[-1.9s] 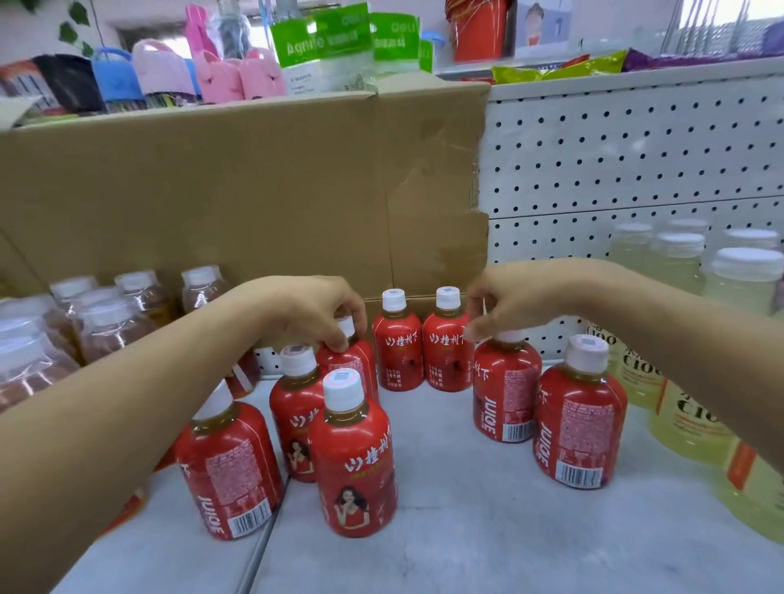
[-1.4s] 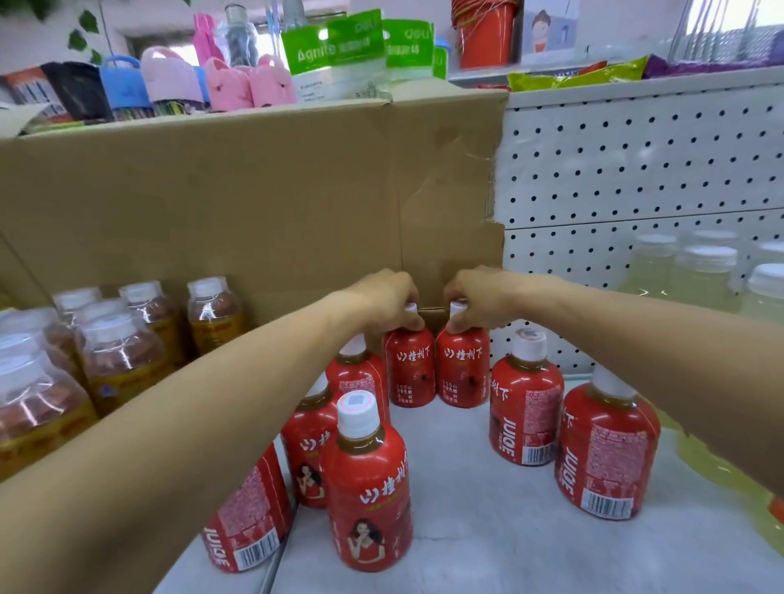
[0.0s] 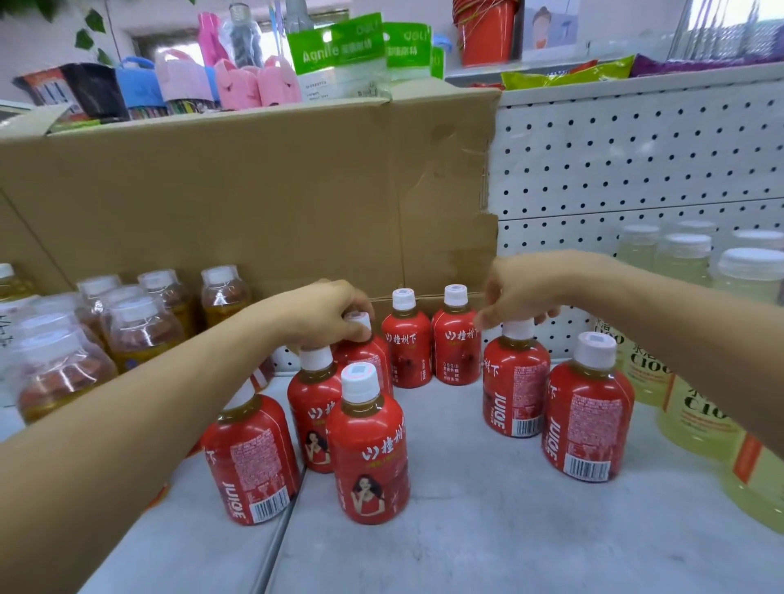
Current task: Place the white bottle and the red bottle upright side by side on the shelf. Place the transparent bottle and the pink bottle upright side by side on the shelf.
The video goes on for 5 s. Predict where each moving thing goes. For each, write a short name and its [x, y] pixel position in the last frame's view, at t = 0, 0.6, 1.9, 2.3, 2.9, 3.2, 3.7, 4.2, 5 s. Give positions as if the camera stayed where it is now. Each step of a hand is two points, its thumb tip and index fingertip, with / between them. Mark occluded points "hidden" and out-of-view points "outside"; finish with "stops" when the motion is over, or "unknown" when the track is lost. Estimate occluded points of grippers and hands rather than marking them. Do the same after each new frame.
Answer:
red juice bottle with white cap: [364, 360] [399, 377] [410, 371] [411, 361] stops
red juice bottle with white cap: [514, 381] [488, 382] [469, 372] stops
red juice bottle with white cap: [368, 453] [368, 453] [368, 453] [370, 451] [407, 456] [394, 452] [387, 437] [393, 433] [408, 410]
red juice bottle with white cap: [587, 414] [587, 414] [587, 414] [586, 414] [520, 455] [517, 457] [484, 439] [481, 426] [478, 426]
red juice bottle with white cap: [250, 458] [250, 458] [250, 458] [250, 458] [250, 458] [250, 458] [250, 458] [250, 458] [178, 491]
red juice bottle with white cap: [317, 414] [317, 414] [317, 414] [317, 414] [317, 414] [317, 414] [317, 414] [317, 414] [318, 450]
left hand: [369, 331]/[371, 325] [424, 336]/[411, 328] [413, 327]/[421, 303] [385, 383]/[405, 354] [465, 393]/[414, 390] [444, 381]/[406, 379] [411, 379]/[408, 341] [395, 366]/[390, 331] [220, 405]/[186, 400]
right hand: [476, 326]/[499, 317] [453, 342]/[483, 329] [456, 335]/[459, 292] [553, 359]/[542, 324] [461, 380]/[528, 394] [497, 398]/[507, 408] [458, 379]/[472, 366] [462, 362]/[481, 333] [284, 404]/[299, 389]

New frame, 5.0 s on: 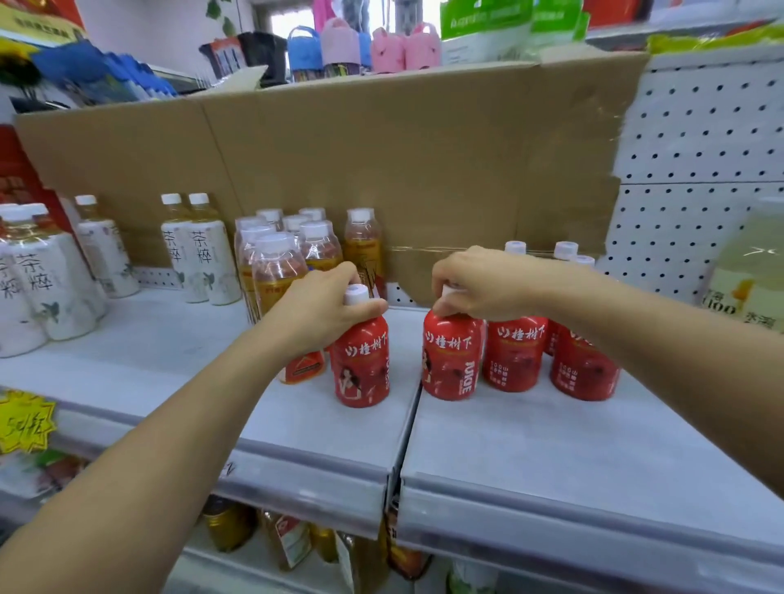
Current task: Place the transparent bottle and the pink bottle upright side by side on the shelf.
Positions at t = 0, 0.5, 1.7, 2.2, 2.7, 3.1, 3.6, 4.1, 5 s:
red juice bottle with white cap: [360, 353] [495, 383] [529, 385] [527, 382] [527, 380] [530, 384] [529, 383] [522, 377] [536, 357]
red juice bottle with white cap: [451, 349] [597, 393] [635, 397] [626, 391] [614, 387] [624, 394] [617, 393] [606, 387] [604, 383]
left hand: [386, 301]/[360, 296] [530, 319]/[495, 326] [551, 331]/[548, 308] [575, 319]/[512, 308] [568, 383]/[508, 328] [542, 340]/[542, 310] [560, 341]/[546, 307] [564, 414]/[507, 327] [502, 404]/[470, 337]
right hand: [433, 308]/[440, 301] [545, 333]/[593, 329] [605, 339]/[599, 330] [605, 336]/[597, 325] [611, 359]/[614, 307] [609, 332]/[626, 321] [602, 332]/[609, 324] [582, 413]/[612, 341] [625, 357]/[636, 299]

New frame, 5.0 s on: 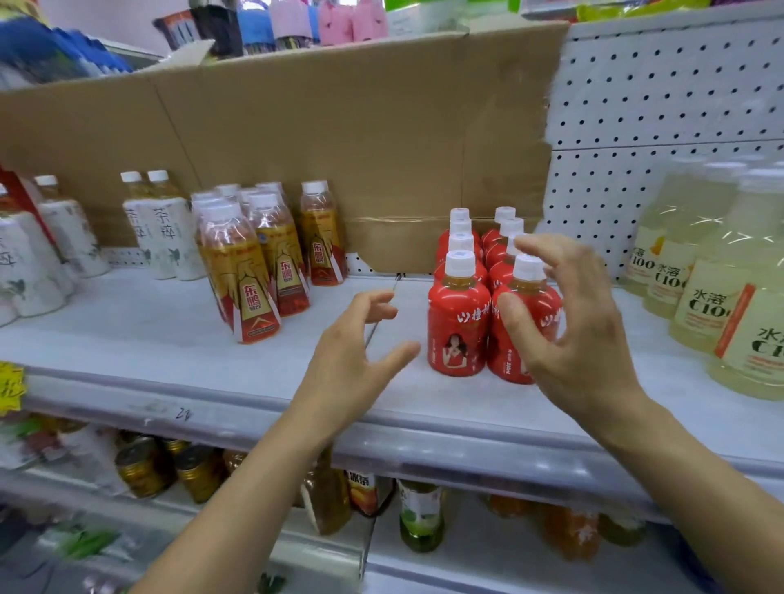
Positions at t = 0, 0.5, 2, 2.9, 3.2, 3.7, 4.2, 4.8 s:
gold and red energy drink bottle: [279, 257] [279, 257] [261, 253] [303, 247] [311, 245] [305, 241] [304, 242] [249, 217]
gold and red energy drink bottle: [322, 235] [322, 235] [336, 233] [314, 201] stops
gold and red energy drink bottle: hidden [215, 198] hidden [255, 246] [259, 242] [271, 245] [268, 244] [265, 227]
left hand: [422, 343]/[397, 288] [214, 280]/[184, 238] [270, 204]/[288, 190] [269, 201]/[272, 191] [259, 205]/[284, 193] [284, 211]/[297, 189] [276, 204]/[298, 182] [219, 226]/[215, 200]
right hand: [510, 291]/[521, 242] [226, 278]/[266, 233] [320, 221]/[356, 208] [288, 231]/[319, 206] [304, 225]/[329, 200] [303, 221]/[326, 196] [301, 221]/[329, 197] [188, 260]/[232, 232]

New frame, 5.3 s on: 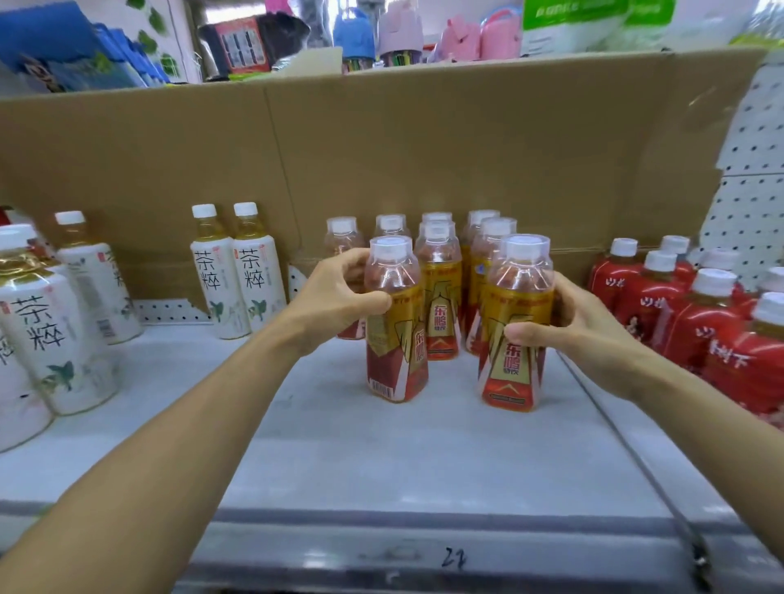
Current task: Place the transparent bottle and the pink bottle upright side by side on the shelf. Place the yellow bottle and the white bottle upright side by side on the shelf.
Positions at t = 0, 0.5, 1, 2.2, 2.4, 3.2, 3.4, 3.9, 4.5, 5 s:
gold and red energy drink bottle: [516, 327] [512, 321] [508, 316] [500, 312] stops
gold and red energy drink bottle: [396, 322] [424, 324] [439, 318] [427, 298] stops
gold and red energy drink bottle: [344, 263] [344, 263] [344, 263] [325, 282] [301, 298] [299, 354] [308, 356] [449, 359] stops
gold and red energy drink bottle: [391, 233] [391, 233] [391, 233] [378, 279] [360, 295] [378, 355] [388, 357] [540, 351] [531, 360] [531, 360]
left hand: [388, 303]/[396, 262] [448, 375]/[407, 314] [447, 367]/[421, 319] [343, 252]/[325, 225] [310, 269]/[304, 239] [338, 382]/[304, 316] [340, 416]/[317, 344] [481, 422]/[440, 355] [444, 444]/[401, 365] [233, 347]/[216, 309]
right hand: [505, 333]/[505, 278] [500, 370]/[519, 324] [497, 358]/[510, 307] [365, 243]/[370, 224] [345, 252]/[349, 231] [354, 391]/[369, 316] [365, 406]/[389, 348] [519, 426]/[541, 355] [531, 379]/[603, 302] [232, 346]/[242, 311]

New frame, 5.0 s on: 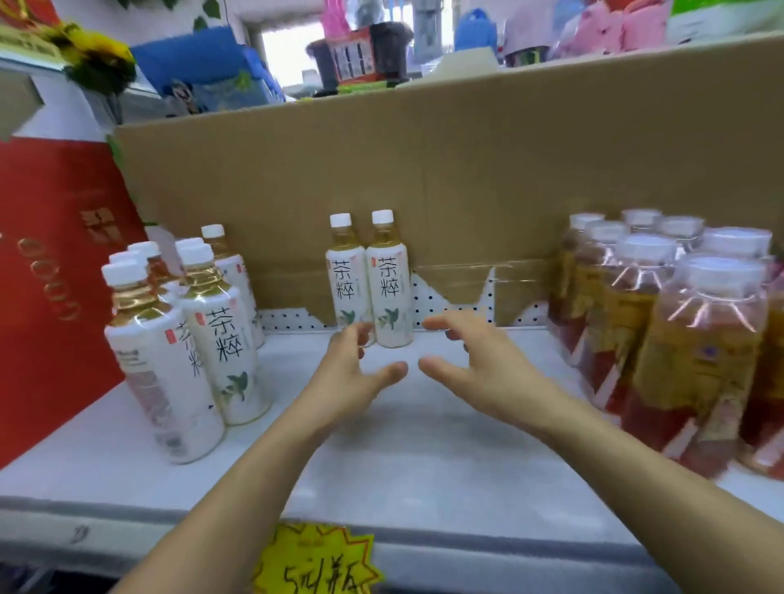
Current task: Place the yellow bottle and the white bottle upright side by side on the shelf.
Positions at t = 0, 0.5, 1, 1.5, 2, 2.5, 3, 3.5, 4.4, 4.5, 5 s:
white-label tea bottle: [163, 371] [163, 371] [202, 368] [282, 344] [333, 307] [296, 285] stops
white-label tea bottle: [223, 343] [223, 343] [255, 341] [344, 327] [381, 302] [348, 283] stops
white-label tea bottle: hidden [161, 349] [161, 349] [161, 349] [161, 349] [161, 349] [161, 347] [198, 354] [303, 327] stops
white-label tea bottle: [154, 272] [154, 272] [154, 272] [154, 272] [154, 272] [154, 272] [190, 320] [257, 337] [378, 333] stops
white-label tea bottle: hidden [144, 270] [144, 270] [144, 270] [144, 270] [144, 270] [144, 270] [144, 270] [144, 270] [144, 270] [159, 324]
left hand: [405, 359]/[375, 319] [228, 389]/[184, 356] [217, 400]/[172, 343] [319, 398]/[278, 341] [356, 356]/[332, 313] [318, 362]/[289, 310] [200, 382]/[150, 343] [227, 396]/[207, 347] [310, 368]/[288, 327] [262, 353]/[225, 316] [187, 353]/[155, 320]
right hand: [421, 358]/[420, 321] [251, 388]/[266, 332] [239, 391]/[260, 339] [334, 375]/[354, 328] [369, 344]/[394, 314] [346, 329]/[365, 269] [201, 368]/[231, 325] [264, 391]/[286, 345] [367, 354]/[402, 303] [344, 334]/[375, 284] [198, 343]/[230, 314]

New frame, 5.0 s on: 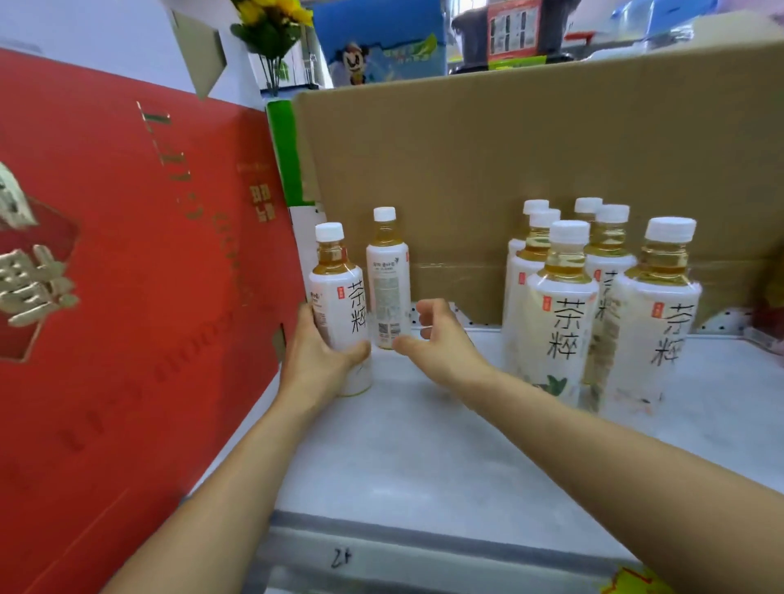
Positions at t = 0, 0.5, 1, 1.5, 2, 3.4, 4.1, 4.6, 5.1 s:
white-label tea bottle: [339, 312] [335, 302] [336, 307] [411, 356] [570, 372] [579, 351] [584, 346] [603, 354] [603, 354]
white-label tea bottle: [388, 283] [388, 280] [397, 288] [489, 367] [683, 377] [670, 353] [671, 350] [683, 354] [683, 354]
left hand: [369, 346]/[330, 308] [364, 345]/[321, 310] [373, 349]/[328, 317] [444, 425]/[410, 359] [610, 451]/[543, 356] [530, 274]/[599, 290] [617, 411]/[571, 318] outside outside
right hand: [392, 336]/[413, 305] [362, 304]/[406, 282] [370, 325]/[413, 298] [466, 433]/[487, 357] [640, 451]/[674, 386] [729, 273]/[625, 289] [660, 408]/[662, 330] outside outside

